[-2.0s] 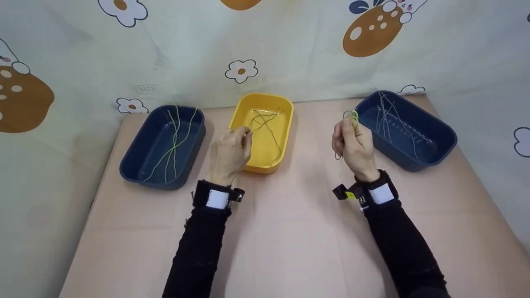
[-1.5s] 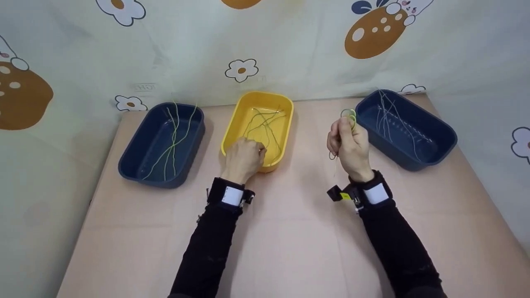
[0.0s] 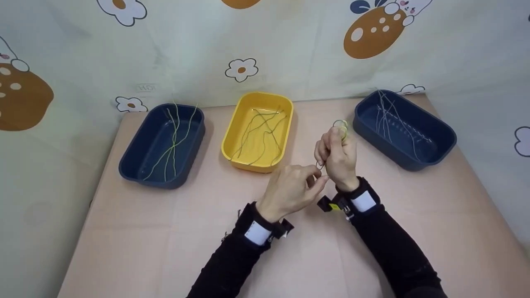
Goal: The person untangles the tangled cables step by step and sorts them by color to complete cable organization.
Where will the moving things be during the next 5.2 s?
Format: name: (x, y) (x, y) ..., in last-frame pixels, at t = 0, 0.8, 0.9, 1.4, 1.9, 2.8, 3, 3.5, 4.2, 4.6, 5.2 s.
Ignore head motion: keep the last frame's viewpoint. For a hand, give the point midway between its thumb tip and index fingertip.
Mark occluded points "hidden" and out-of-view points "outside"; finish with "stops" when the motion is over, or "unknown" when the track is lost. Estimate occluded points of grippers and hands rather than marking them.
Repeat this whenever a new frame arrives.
yellow cable: (340, 137) (329, 152) (329, 150) (333, 140) (335, 142) (320, 136) (309, 136) (283, 134) (246, 120) (248, 118) (202, 98)
yellow cable: (344, 132) (345, 130) (345, 128) (354, 119) (362, 119) (369, 108) (363, 112) (342, 116) (372, 106) (378, 105) (378, 105)
green cable: (337, 127) (339, 124) (339, 122) (348, 112) (358, 110) (365, 101) (360, 104) (336, 111) (369, 99) (375, 97) (375, 98)
left hand: (318, 183) (305, 183) (304, 183) (301, 181) (297, 183) (260, 170) (245, 161) (219, 145) (199, 142) (198, 142) (163, 145)
right hand: (331, 142) (331, 136) (331, 135) (338, 125) (345, 123) (354, 116) (348, 118) (330, 126) (360, 113) (365, 111) (364, 110)

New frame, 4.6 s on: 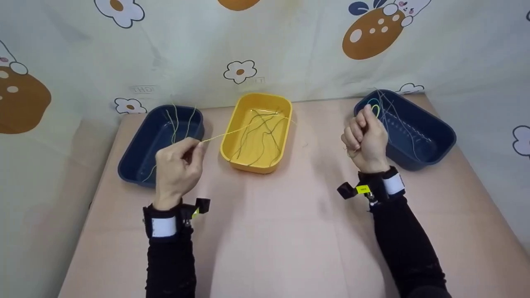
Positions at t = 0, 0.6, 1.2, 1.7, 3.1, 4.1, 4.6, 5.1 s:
yellow cable: (247, 127) (201, 106) (165, 117) (167, 131) (175, 131) (172, 143) stops
yellow cable: (375, 113) (376, 113) (375, 112) (374, 113) (369, 116) (341, 148) (332, 153) (330, 154)
green cable: (373, 104) (373, 106) (372, 105) (371, 105) (367, 108) (352, 120) (340, 126) (340, 126)
left hand: (198, 150) (163, 152) (135, 163) (132, 173) (164, 145) (322, 174) (319, 172) (312, 173)
right hand: (363, 118) (361, 118) (361, 118) (360, 118) (355, 120) (341, 132) (330, 139) (331, 139)

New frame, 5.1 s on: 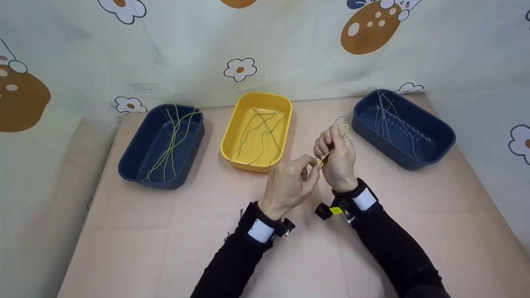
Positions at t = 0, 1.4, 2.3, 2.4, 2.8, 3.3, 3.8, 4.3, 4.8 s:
yellow cable: (330, 151) (332, 147) (318, 154) (316, 155) (304, 154) (286, 152) (282, 150) (278, 151) (256, 143)
green cable: (340, 123) (341, 118) (340, 117) (342, 116) (340, 118) (330, 124) (329, 124) (336, 122) (340, 121)
left hand: (312, 170) (305, 175) (286, 184) (281, 185) (255, 176) (231, 167) (226, 163) (217, 161) (210, 160)

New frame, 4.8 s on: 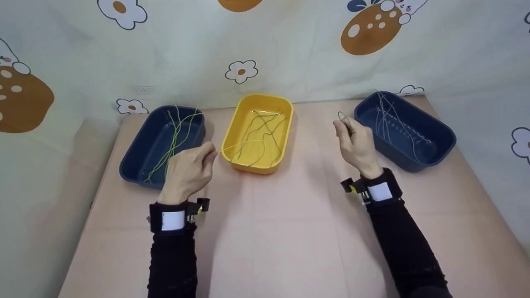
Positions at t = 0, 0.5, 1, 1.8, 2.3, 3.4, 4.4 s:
yellow cable: (257, 142) (246, 131) (184, 122) (176, 136) (177, 142) stops
green cable: (342, 118) (350, 113) (349, 114) (349, 114) (345, 116) (291, 96) hidden
left hand: (210, 158) (199, 155) (154, 155) (150, 167) (155, 168) (207, 171) unknown
right hand: (336, 130) (342, 128) (341, 128) (340, 128) (338, 130) (291, 110) unknown

